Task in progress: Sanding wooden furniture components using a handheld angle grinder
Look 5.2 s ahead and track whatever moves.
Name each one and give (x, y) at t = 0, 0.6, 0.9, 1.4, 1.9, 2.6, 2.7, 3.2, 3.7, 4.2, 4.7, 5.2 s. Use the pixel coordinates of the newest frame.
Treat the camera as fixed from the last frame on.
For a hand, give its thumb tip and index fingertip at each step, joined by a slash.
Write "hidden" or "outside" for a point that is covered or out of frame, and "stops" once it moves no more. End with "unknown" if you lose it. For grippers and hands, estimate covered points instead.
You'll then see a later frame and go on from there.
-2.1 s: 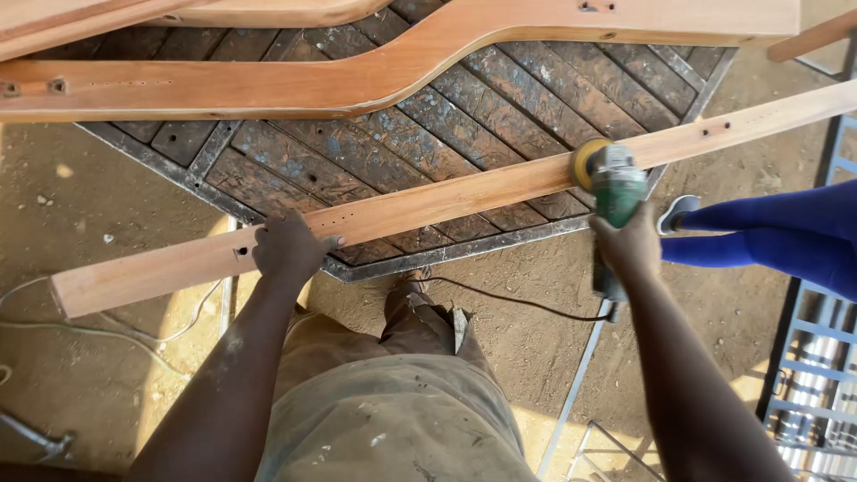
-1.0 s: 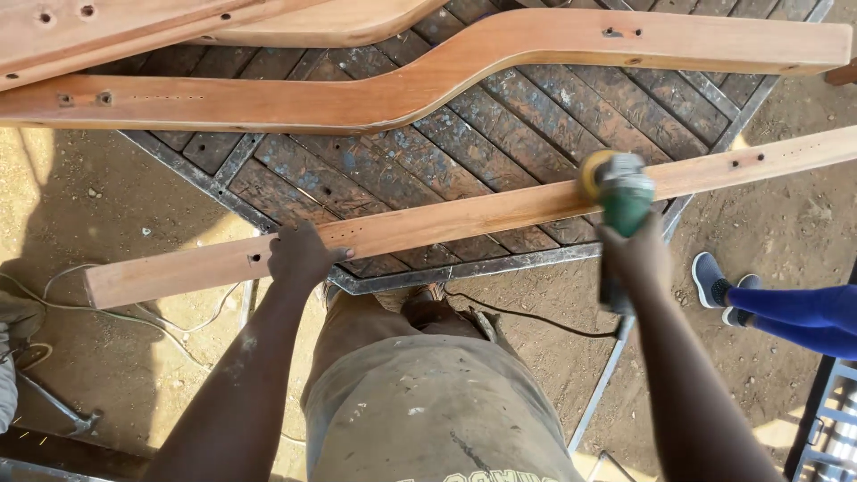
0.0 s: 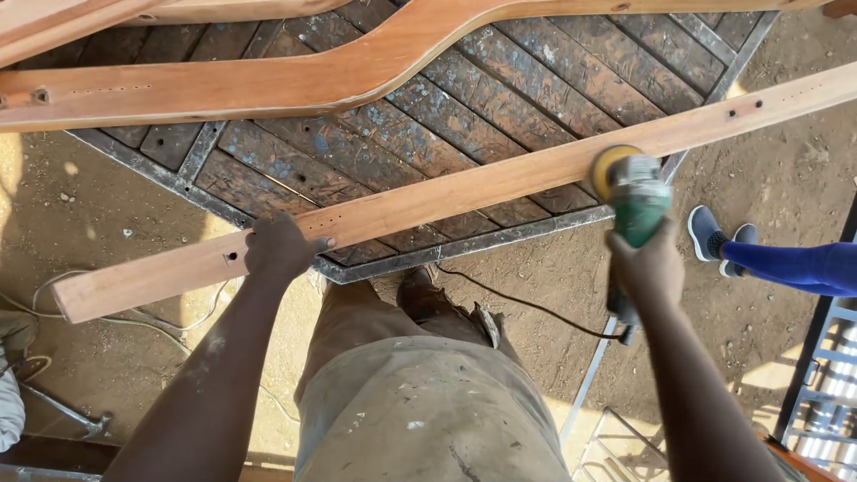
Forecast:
green angle grinder with yellow sanding disc: (636, 214) (452, 252) (642, 215) (463, 250) (675, 185) (567, 203) (618, 200) (352, 268) (420, 254) (281, 259) (358, 274) (147, 297)
long straight wooden plank with drilled holes: (485, 186) (492, 183) (492, 183) (494, 185) (488, 184) (490, 185) (490, 181) (479, 179) (479, 186) (458, 192) (430, 206) (358, 226)
left hand: (333, 234)/(281, 224) (328, 231)/(286, 220) (329, 230)/(284, 216) (334, 232)/(287, 221) (332, 235)/(274, 212) (294, 244)/(273, 238) (279, 244)/(261, 235) (134, 269)/(79, 270) (136, 266)/(124, 272) (122, 263)/(110, 270) (96, 268)/(105, 265) outside/(86, 276)
right hand: (606, 237)/(656, 223) (456, 297)/(480, 244) (609, 234)/(658, 225) (467, 294)/(490, 239) (647, 202)/(689, 204) (546, 236)/(587, 209) (592, 224)/(639, 210) (332, 305)/(384, 268) (391, 283)/(439, 261) (263, 307)/(309, 268) (332, 305)/(380, 287) (144, 346)/(180, 295)

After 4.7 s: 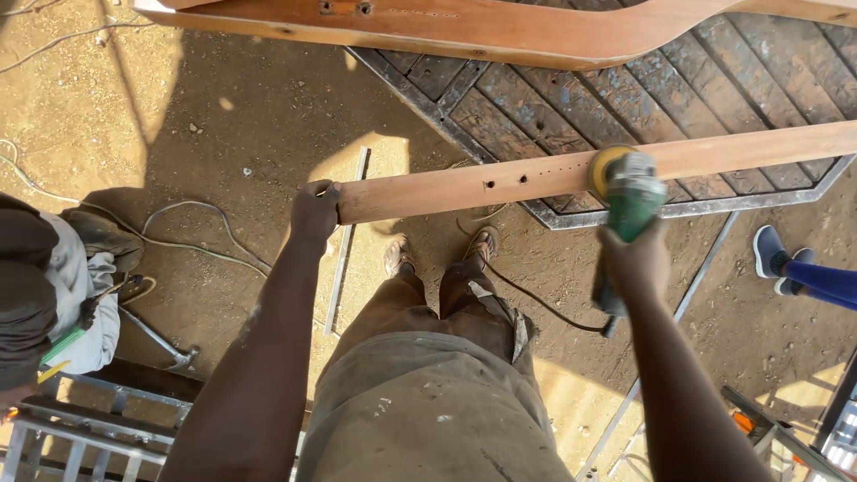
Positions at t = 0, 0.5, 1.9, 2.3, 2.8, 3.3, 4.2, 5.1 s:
green angle grinder with yellow sanding disc: (629, 209) (442, 204) (626, 218) (441, 231) (687, 210) (586, 208) (540, 209) (531, 199)
long straight wooden plank with drilled holes: (703, 157) (678, 159) (689, 146) (668, 155) (639, 158) stops
left hand: (335, 182)/(331, 183) (258, 182)/(322, 189) (323, 175)/(330, 190) (254, 175)/(266, 197) (231, 163)/(221, 180) (419, 188)/(369, 160) (409, 193)/(369, 163) (407, 198)/(369, 164)
right hand: (598, 234)/(644, 224) (435, 248)/(470, 207) (592, 235)/(637, 233) (434, 276)/(470, 231) (657, 225)/(699, 225) (587, 253)/(612, 205) (547, 256)/(565, 207) (533, 247)/(557, 198)

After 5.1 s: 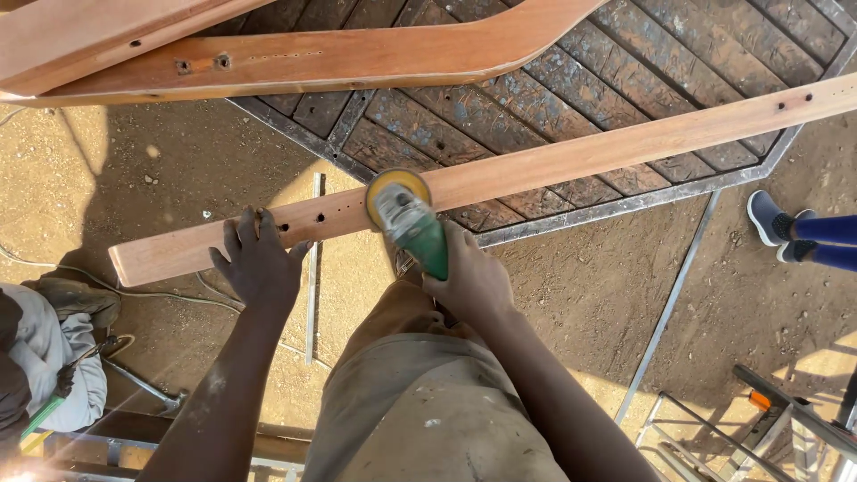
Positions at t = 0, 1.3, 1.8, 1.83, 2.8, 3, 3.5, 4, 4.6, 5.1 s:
green angle grinder with yellow sanding disc: (415, 232) (609, 190) (563, 185) (551, 181) (806, 139) (707, 131) (724, 133) (682, 160) (804, 163) (604, 191)
long straight wooden plank with drilled holes: (549, 162) (440, 177) (447, 170) (449, 169) (426, 171) (425, 172) (432, 170) (431, 173) stops
left hand: (306, 241)/(262, 213) (266, 227)/(268, 188) (338, 204)/(291, 175) (339, 191)/(299, 174) (420, 121)/(406, 137) (418, 125)/(409, 144) (417, 128)/(409, 143) stops
right hand: (421, 282)/(446, 225) (586, 226)/(628, 202) (542, 223)/(582, 197) (534, 226)/(572, 197) (776, 150)/(810, 158) (681, 165)/(724, 142) (700, 168)/(740, 144) (660, 197)/(703, 172) (775, 180)/(811, 186) (607, 231)/(629, 187)

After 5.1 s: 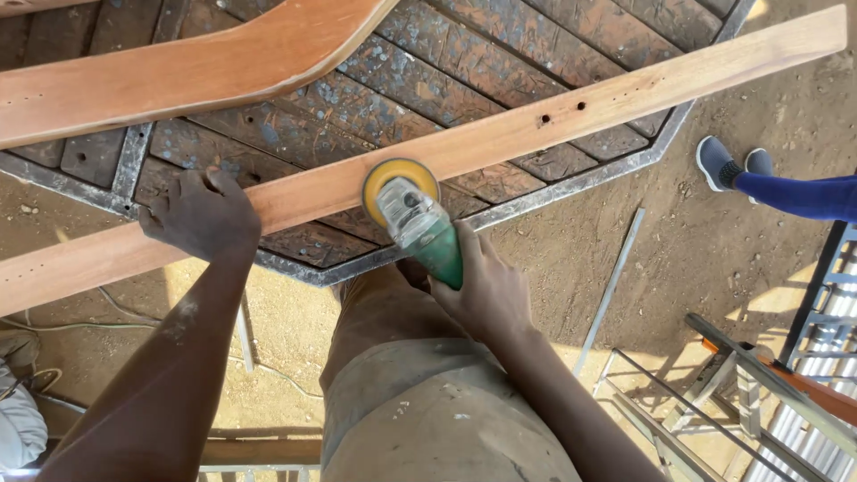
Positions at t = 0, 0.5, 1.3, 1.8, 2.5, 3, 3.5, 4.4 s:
green angle grinder with yellow sanding disc: (426, 233) (570, 192) (477, 243) (245, 258) (632, 161) (840, 98) (604, 139) outside
long straight wooden plank with drilled holes: (241, 213) (281, 197) (260, 208) (253, 210) (266, 203) (261, 219) stops
left hand: (211, 175)/(207, 183) (216, 165)/(206, 177) (146, 259)/(95, 221) (160, 256)/(99, 213) (298, 200)/(245, 203) (465, 157)/(400, 150) (463, 156)/(397, 149) (456, 168)/(394, 158)
right hand: (429, 282)/(459, 223) (536, 224)/(593, 202) (446, 269)/(499, 253) (257, 308)/(284, 249) (607, 191)/(654, 166) (803, 117)/(852, 110) (611, 192)/(637, 134) outside

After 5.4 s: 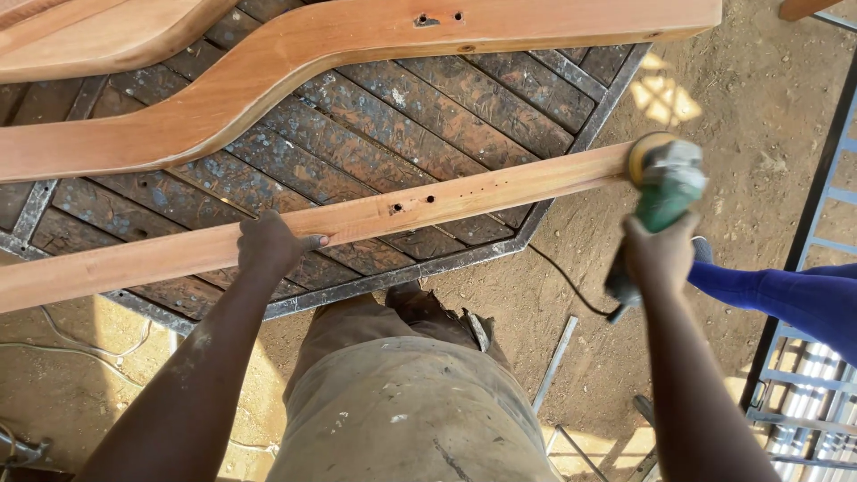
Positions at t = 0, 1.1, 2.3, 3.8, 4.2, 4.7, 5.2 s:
green angle grinder with yellow sanding disc: (660, 204) (515, 239) (512, 251) (652, 205) (689, 203) (574, 215) (667, 192)
long straight wooden plank with drilled holes: (120, 265) (127, 263) (136, 265) (141, 259) (134, 260) stops
right hand: (625, 223)/(673, 219) (494, 287)/(538, 254) (496, 295)/(539, 261) (623, 232)/(668, 218) (659, 216)/(698, 222) (569, 259)/(606, 226) (639, 210)/(681, 207)

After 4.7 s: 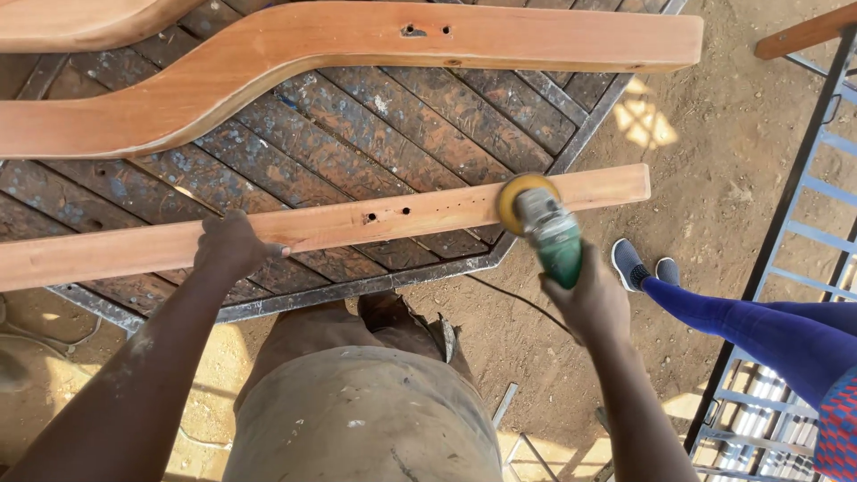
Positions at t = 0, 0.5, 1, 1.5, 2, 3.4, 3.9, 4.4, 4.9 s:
green angle grinder with yellow sanding disc: (550, 237) (639, 221) (457, 230) (678, 221) (350, 229) (391, 287) (272, 284) (516, 284) (434, 263)
long straight wooden plank with drilled holes: (94, 254) (88, 257) (97, 256) (83, 258) (99, 255) (91, 255) (45, 263) (68, 267) (95, 259)
left hand: (290, 250)/(235, 221) (294, 247)/(242, 222) (287, 243)/(238, 218) (289, 246)/(242, 220) (203, 250)/(184, 253) (143, 262)/(104, 247) (128, 261)/(91, 247) (157, 267)/(93, 248) (300, 245)/(239, 226)
right hand: (542, 280)/(580, 250) (613, 237)/(652, 236) (457, 279)/(489, 233) (646, 229)/(692, 238) (343, 282)/(382, 243) (358, 321)/(414, 302) (261, 337)/(309, 291) (489, 304)/(530, 302) (435, 314)/(467, 264)

